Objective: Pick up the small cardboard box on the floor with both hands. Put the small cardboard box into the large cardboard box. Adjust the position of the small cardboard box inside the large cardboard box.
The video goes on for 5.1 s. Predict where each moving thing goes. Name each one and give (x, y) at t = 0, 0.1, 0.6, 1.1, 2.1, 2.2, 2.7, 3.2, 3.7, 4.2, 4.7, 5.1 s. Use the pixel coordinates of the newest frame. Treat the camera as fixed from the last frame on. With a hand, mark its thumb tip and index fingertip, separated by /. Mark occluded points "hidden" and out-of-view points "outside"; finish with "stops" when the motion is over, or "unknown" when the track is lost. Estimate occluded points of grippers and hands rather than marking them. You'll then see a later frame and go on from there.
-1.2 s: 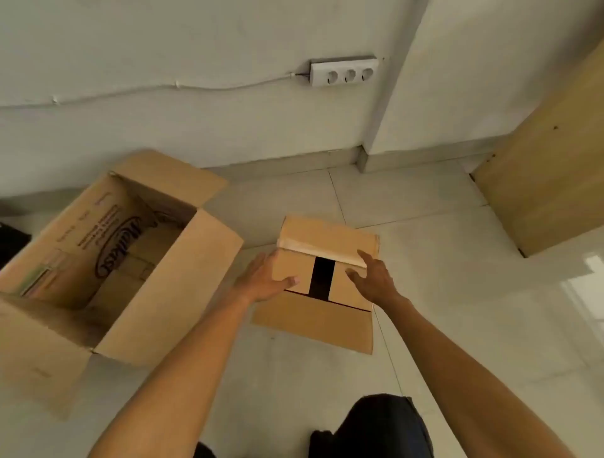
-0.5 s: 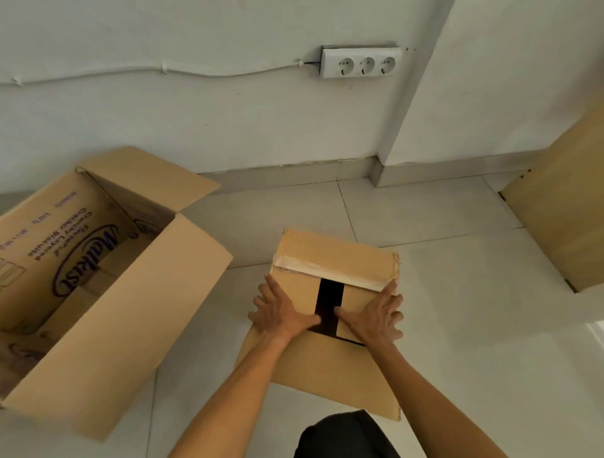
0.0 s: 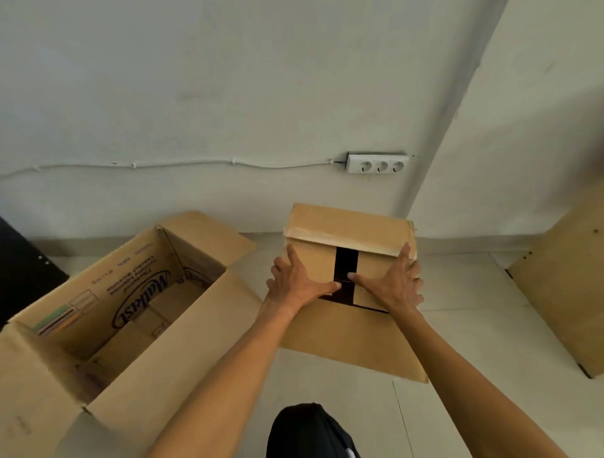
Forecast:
small cardboard box: (347, 281) (330, 264) (167, 237) (130, 287) (161, 323) (162, 322) (158, 320) (148, 322) (161, 332) (168, 321) (165, 317) (165, 306)
left hand: (341, 286)/(287, 245) (327, 264)/(268, 227) (135, 259)/(73, 230) (102, 309)/(55, 318) (143, 339)/(100, 340) (139, 339)/(97, 336) (107, 333)/(94, 341) (122, 348)/(107, 366) (109, 320)/(83, 352) (116, 317)/(97, 334) (71, 317)/(59, 310) (68, 369)/(17, 364)
right hand: (348, 276)/(407, 246) (332, 249)/(389, 224) (187, 224)/(217, 180) (133, 260)/(150, 225) (165, 299)/(182, 280) (164, 298)/(182, 281) (157, 288)/(183, 281) (153, 321)/(169, 314) (157, 306)/(188, 293) (161, 296)/(184, 283) (164, 260)/(171, 260) (202, 272)/(216, 255)

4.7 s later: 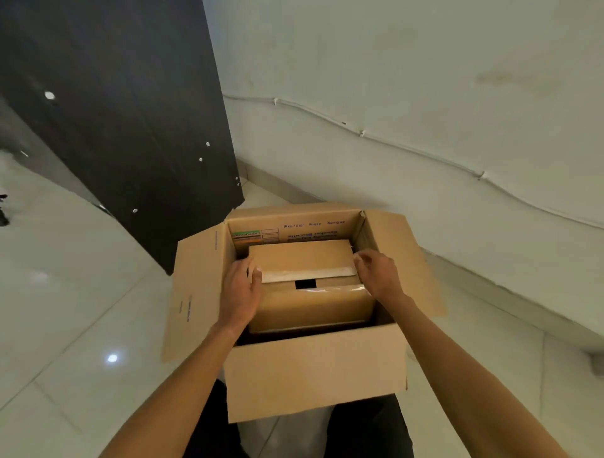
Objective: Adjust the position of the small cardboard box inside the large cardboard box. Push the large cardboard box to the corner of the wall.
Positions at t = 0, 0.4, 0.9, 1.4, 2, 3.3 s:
small cardboard box: (306, 285) (306, 271) stops
large open printed cardboard box: (304, 306) (305, 301) (305, 290) (296, 279) (288, 254) (286, 234)
left hand: (260, 270)/(251, 254) (237, 308)/(207, 281) (235, 271)/(231, 239) (237, 233)/(218, 203) (251, 235)/(205, 212) (276, 257)/(260, 228)
right hand: (355, 256)/(356, 256) (379, 284)/(399, 269) (377, 283)/(393, 272) (353, 279)/(377, 261) (335, 258)/(357, 244) (315, 253)/(337, 238)

